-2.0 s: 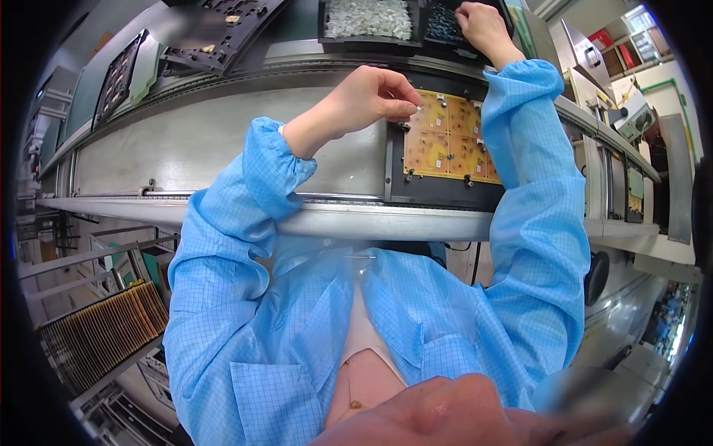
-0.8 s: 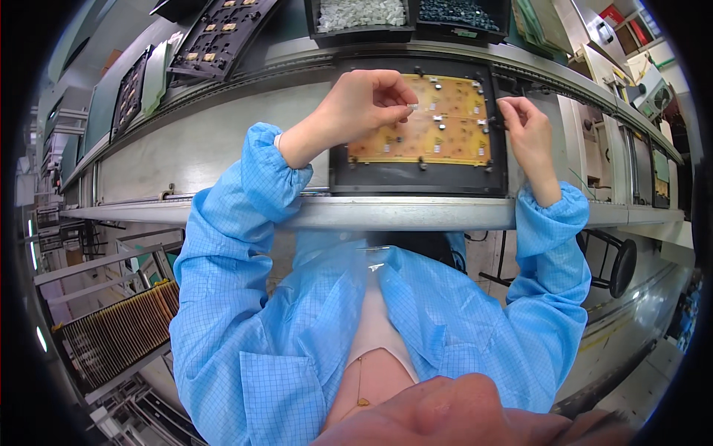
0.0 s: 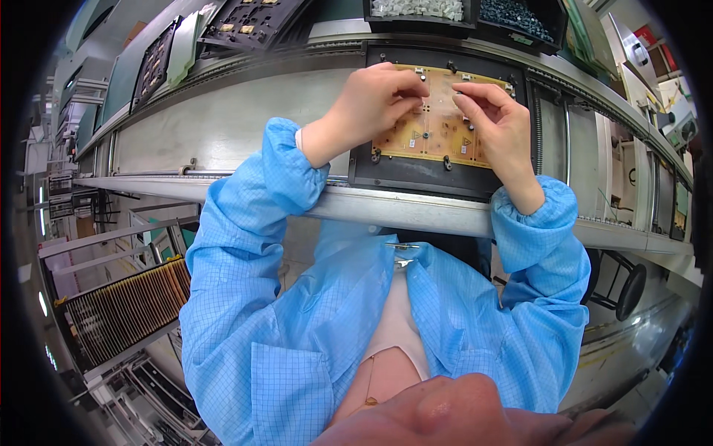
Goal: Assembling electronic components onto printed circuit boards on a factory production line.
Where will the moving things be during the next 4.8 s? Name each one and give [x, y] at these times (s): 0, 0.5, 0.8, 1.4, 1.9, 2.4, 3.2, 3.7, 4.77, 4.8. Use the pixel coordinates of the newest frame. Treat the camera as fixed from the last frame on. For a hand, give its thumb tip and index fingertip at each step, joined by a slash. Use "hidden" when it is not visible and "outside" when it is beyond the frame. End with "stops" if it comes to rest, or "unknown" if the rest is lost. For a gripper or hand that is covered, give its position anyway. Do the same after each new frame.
green cover plate: [183, 49] [183, 49] [183, 49] [183, 49] [183, 49] [183, 49] [183, 49] hidden [197, 36] [201, 35]
small white connector: [427, 97] [429, 108] [430, 109] [412, 112] [396, 115] stops
small dark capacitor: hidden hidden hidden [477, 98] [472, 114] [469, 125] [471, 137] [472, 146] hidden hidden
left hand: [417, 102]/[419, 91] [415, 113]/[419, 105] [417, 114]/[420, 106] [433, 141]/[437, 132] [437, 19]/[429, 14] [460, 131]/[451, 120] [457, 136]/[451, 130] [450, 109]/[441, 102] [211, 41]/[192, 51] [217, 42]/[197, 53]
right hand: [458, 99]/[456, 86] [464, 94]/[461, 81] [465, 94]/[461, 83] [482, 105]/[472, 92] [480, 120]/[470, 108] [478, 122]/[467, 125] [476, 140]/[470, 132] [480, 147]/[480, 141] [575, 153]/[578, 155] [580, 156]/[583, 159]

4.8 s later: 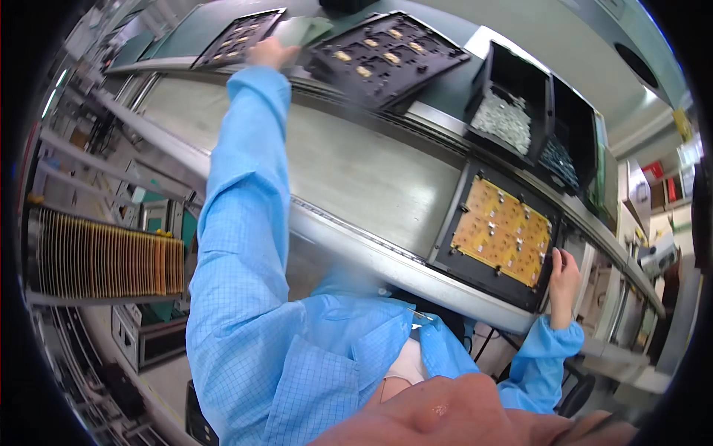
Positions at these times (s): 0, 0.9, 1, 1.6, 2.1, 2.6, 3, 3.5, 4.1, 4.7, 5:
green cover plate: [293, 33] [349, 4] [443, 71] [475, 179] [478, 177] [450, 124] [459, 140] [468, 160] [485, 182] [493, 186] [484, 182]
left hand: [298, 48]/[273, 47] [320, 29]/outside [379, 89]/[409, 41] [413, 180]/[456, 149] [416, 180]/[458, 149] [390, 162]/[413, 105] unknown
right hand: [566, 250]/[567, 253] [515, 211]/[509, 215] [515, 210]/[509, 217] [513, 204]/[505, 217] [515, 200]/[507, 211] [495, 170]/[496, 162] [476, 159]/[478, 156] [498, 154]/[496, 149] [533, 192]/[532, 190] [508, 188]/[514, 179] [482, 190]/[490, 167]

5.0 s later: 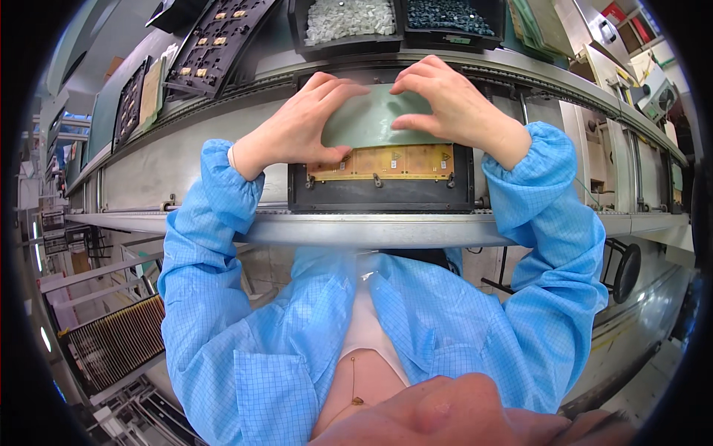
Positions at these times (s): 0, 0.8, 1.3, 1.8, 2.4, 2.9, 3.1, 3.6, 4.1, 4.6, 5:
green cover plate: [381, 116] [380, 124] [387, 123] [387, 125] [394, 126] [401, 128] [397, 127] [402, 125] [421, 111] [424, 109] [408, 128]
left hand: [340, 145]/[369, 91] [318, 139]/[318, 129] [332, 142]/[332, 141] [318, 140]/[324, 135] [342, 143]/[329, 130] [361, 158]/[362, 102] [353, 160]/[358, 103] [358, 156]/[366, 100] [345, 140]/[360, 89] [341, 140]/[358, 87] [331, 141]/[343, 86]
right hand: [402, 120]/[402, 91] [415, 147]/[395, 87] [421, 150]/[403, 87] [414, 151]/[400, 93] unknown

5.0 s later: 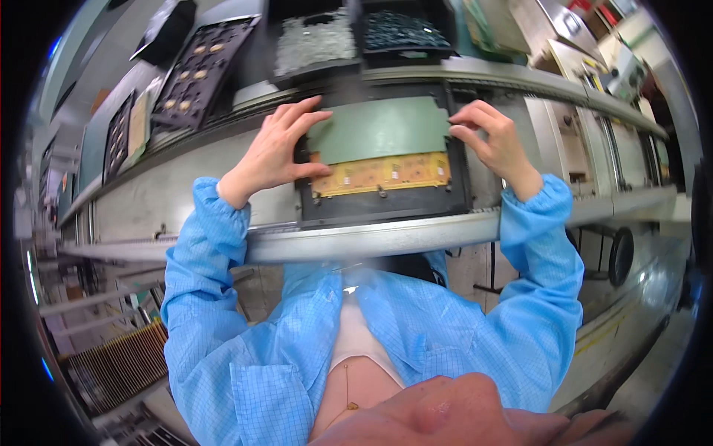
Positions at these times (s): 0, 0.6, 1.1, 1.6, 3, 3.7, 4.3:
black carrier pallet with yellow circuit board: [380, 155] [423, 148] hidden hidden hidden hidden hidden
stack of black carrier pallets: hidden [275, 443] [275, 443] [331, 435] [330, 412] [176, 260] [245, 54]
left hand: [320, 163]/[328, 111] [227, 129]/[225, 129] [237, 252]/[233, 251] [328, 401]/[316, 416] [386, 418]/[384, 408] [229, 250]/[242, 252] [226, 229]/[209, 235]
right hand: [455, 136]/[459, 128] [349, 219]/[355, 202] [518, 152]/[522, 142] [417, 129]/[414, 112] [326, 393]/[329, 375] [219, 102]/[237, 117] [223, 27]/[220, 14]

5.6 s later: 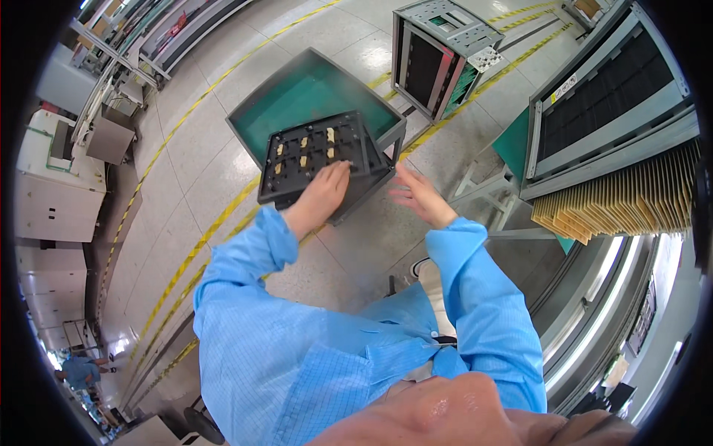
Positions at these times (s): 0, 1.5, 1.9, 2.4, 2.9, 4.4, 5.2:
stack of black carrier pallets: [315, 156] [548, 286] [603, 401] [591, 408] [582, 443] stops
black carrier pallet with tape patches: hidden hidden hidden [592, 401] [539, 442] [478, 415] [451, 442]
left hand: [336, 189]/[346, 169] [428, 201]/[442, 208] [612, 341]/[604, 345] [612, 370]/[607, 360] [562, 408]/[570, 409] [509, 388]/[516, 386] [635, 200]/[655, 203]
right hand: [398, 168]/[396, 171] [532, 310]/[541, 306] [569, 440]/[566, 432] [569, 439]/[569, 437] outside outside/[442, 442] outside

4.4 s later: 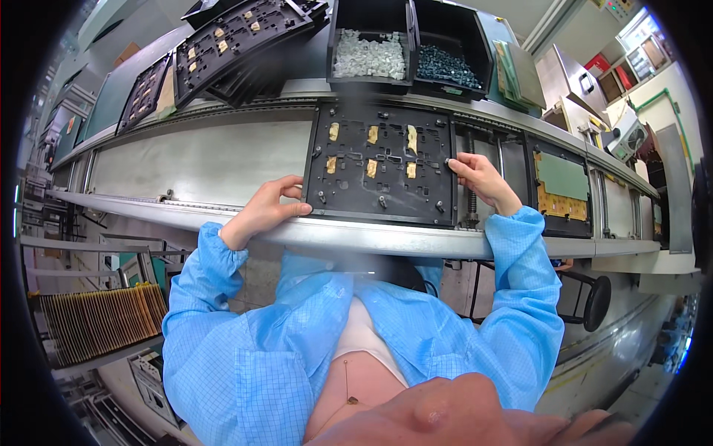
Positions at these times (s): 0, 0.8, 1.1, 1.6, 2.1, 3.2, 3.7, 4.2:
black carrier pallet with tape patches: [381, 163] [437, 155] stops
bare yellow circuit board panel: hidden hidden hidden [67, 315] [67, 310] [420, 127] [408, 156] [408, 156]
left hand: [308, 211]/[309, 183] [124, 313]/[108, 313] [74, 325]/[70, 341] [72, 322]/[67, 324] [79, 337]/[72, 331] [316, 133]/[329, 121] [337, 145]/[346, 133] [354, 156]/[358, 136]
right hand: [450, 163]/[443, 167] [519, 129]/[513, 131] [519, 145]/[512, 150] [515, 140]/[511, 138] [514, 148]/[509, 144] [452, 99]/[436, 90] [431, 125]/[417, 118] [434, 126]/[424, 115]

